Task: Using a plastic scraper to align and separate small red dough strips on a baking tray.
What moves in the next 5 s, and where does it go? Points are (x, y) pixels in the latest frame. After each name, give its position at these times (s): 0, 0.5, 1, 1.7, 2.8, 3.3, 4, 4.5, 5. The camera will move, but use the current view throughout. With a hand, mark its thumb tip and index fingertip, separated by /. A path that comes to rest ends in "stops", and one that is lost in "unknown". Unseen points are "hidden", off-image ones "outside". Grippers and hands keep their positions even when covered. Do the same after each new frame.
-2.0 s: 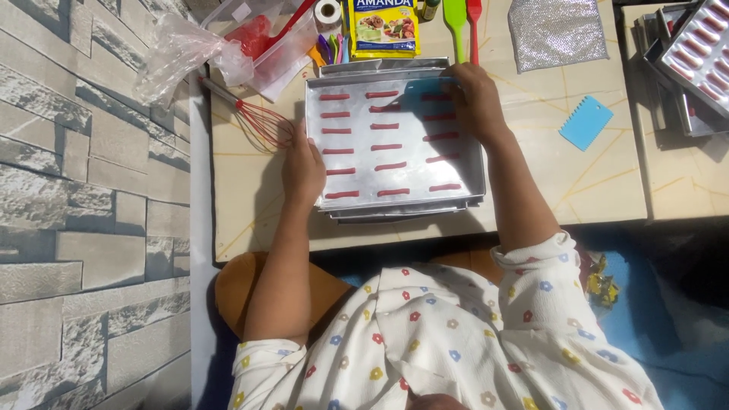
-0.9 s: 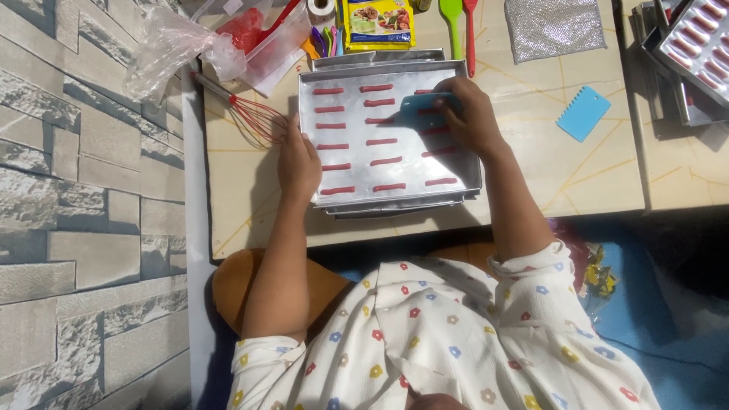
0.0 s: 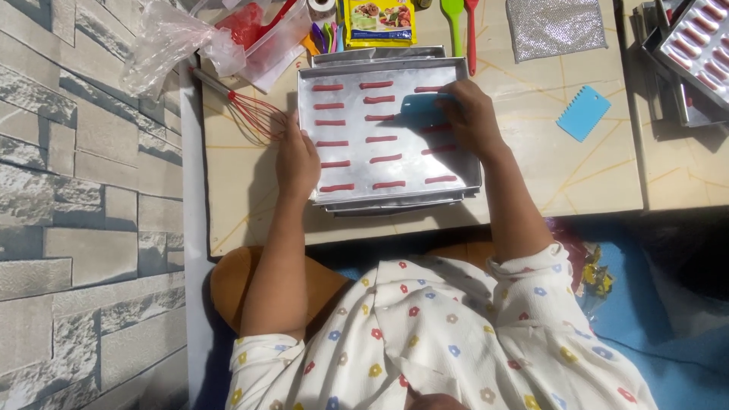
blue smooth-edged plastic scraper: (429, 106) (431, 123) (439, 114) (432, 153) (431, 180) (510, 138) (509, 141) (508, 133) (511, 125)
right hand: (444, 97)/(440, 99) (446, 116)/(441, 119) (457, 111)/(452, 116) (442, 144)/(443, 146) (444, 173)/(444, 177) (528, 139)/(527, 139) (526, 136)/(532, 137) (524, 126)/(532, 127) (527, 118)/(535, 124)

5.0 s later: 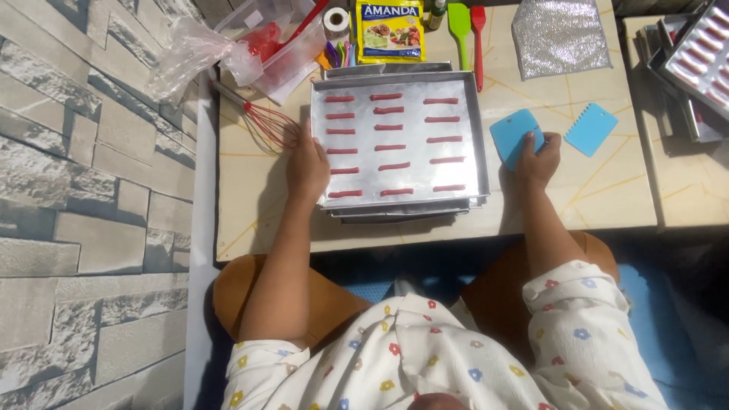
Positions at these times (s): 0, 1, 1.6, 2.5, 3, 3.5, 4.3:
blue smooth-edged plastic scraper: (517, 138) (512, 134) (514, 68) (419, 96) (395, 104) (393, 109) (391, 111)
left hand: (316, 140)/(310, 123) (309, 123)/(308, 113) (311, 116)/(314, 109) (312, 122)/(312, 109) stops
right hand: (533, 131)/(541, 137) (532, 125)/(534, 131) (528, 73)/(525, 75) (432, 110)/(429, 99) (424, 97)/(414, 96) (421, 101)/(411, 100) (423, 103)/(412, 101)

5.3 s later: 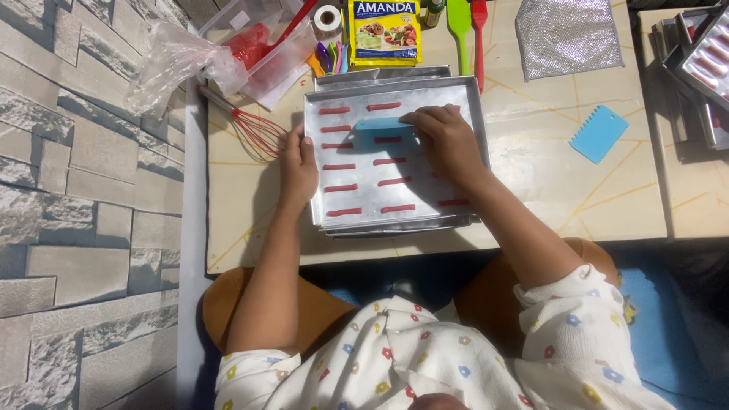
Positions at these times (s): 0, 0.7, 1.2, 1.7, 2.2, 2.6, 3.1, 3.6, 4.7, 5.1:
blue smooth-edged plastic scraper: (384, 125) (382, 145) (385, 140) (384, 139) (385, 132) (380, 147) (418, 109) (469, 67) (477, 72) (423, 113)
right hand: (417, 123)/(405, 119) (414, 136)/(402, 136) (415, 135)/(406, 134) (415, 134)/(407, 135) (416, 132)/(410, 134) (408, 137)/(403, 142) (444, 116)/(443, 114) (484, 84)/(479, 77) (496, 91)/(484, 82) (451, 121)/(452, 117)

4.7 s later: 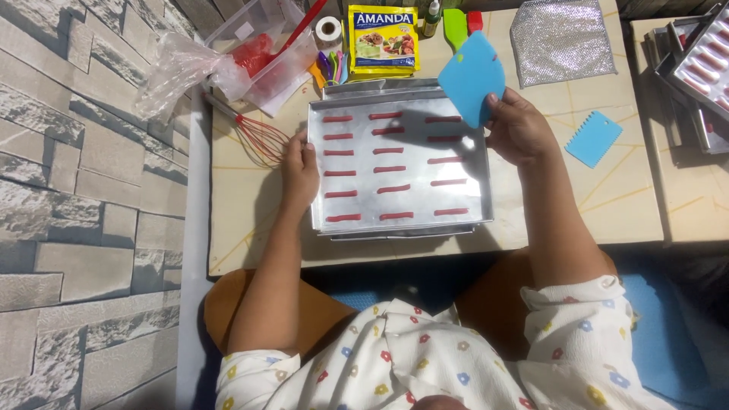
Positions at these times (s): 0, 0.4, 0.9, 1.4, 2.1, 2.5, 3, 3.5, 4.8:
blue smooth-edged plastic scraper: (473, 79) (421, 118) (384, 154) (383, 157) (386, 147) (387, 139) (385, 140) (438, 102) (434, 130)
right hand: (492, 97)/(480, 88) (448, 125)/(449, 121) (409, 154)/(402, 155) (414, 154)/(406, 163) (417, 143)/(403, 144) (422, 140)/(407, 137) (419, 141)/(405, 136) (465, 107)/(461, 104) (468, 128)/(462, 131)

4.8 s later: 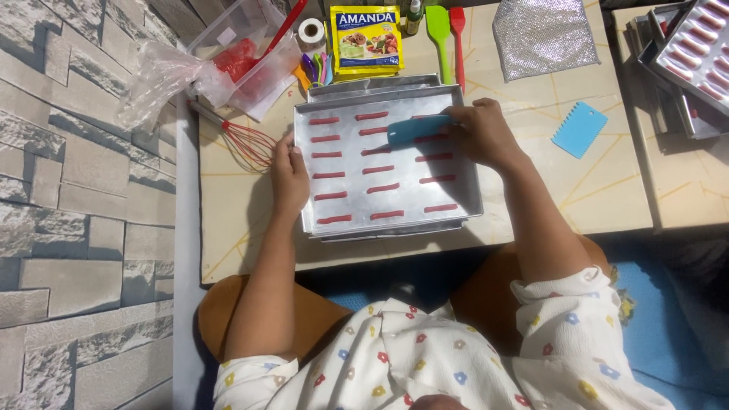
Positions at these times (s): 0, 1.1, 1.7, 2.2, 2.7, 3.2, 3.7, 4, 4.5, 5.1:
blue smooth-edged plastic scraper: (419, 129) (425, 126) (424, 128) (425, 129) (426, 117) (427, 115) (427, 123) stops

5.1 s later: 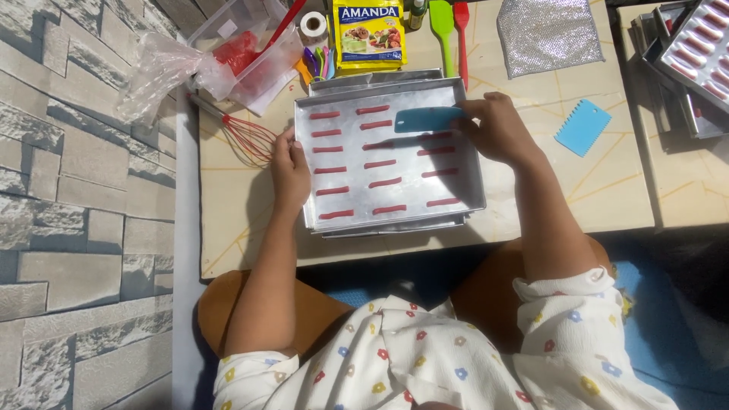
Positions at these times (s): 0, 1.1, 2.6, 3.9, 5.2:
blue smooth-edged plastic scraper: (428, 118) (445, 84) (423, 112) (425, 120) (453, 89)
right hand: (460, 120)/(456, 125) (469, 94)/(468, 92) (454, 106)/(444, 114) (454, 116)/(451, 124) (478, 100)/(477, 109)

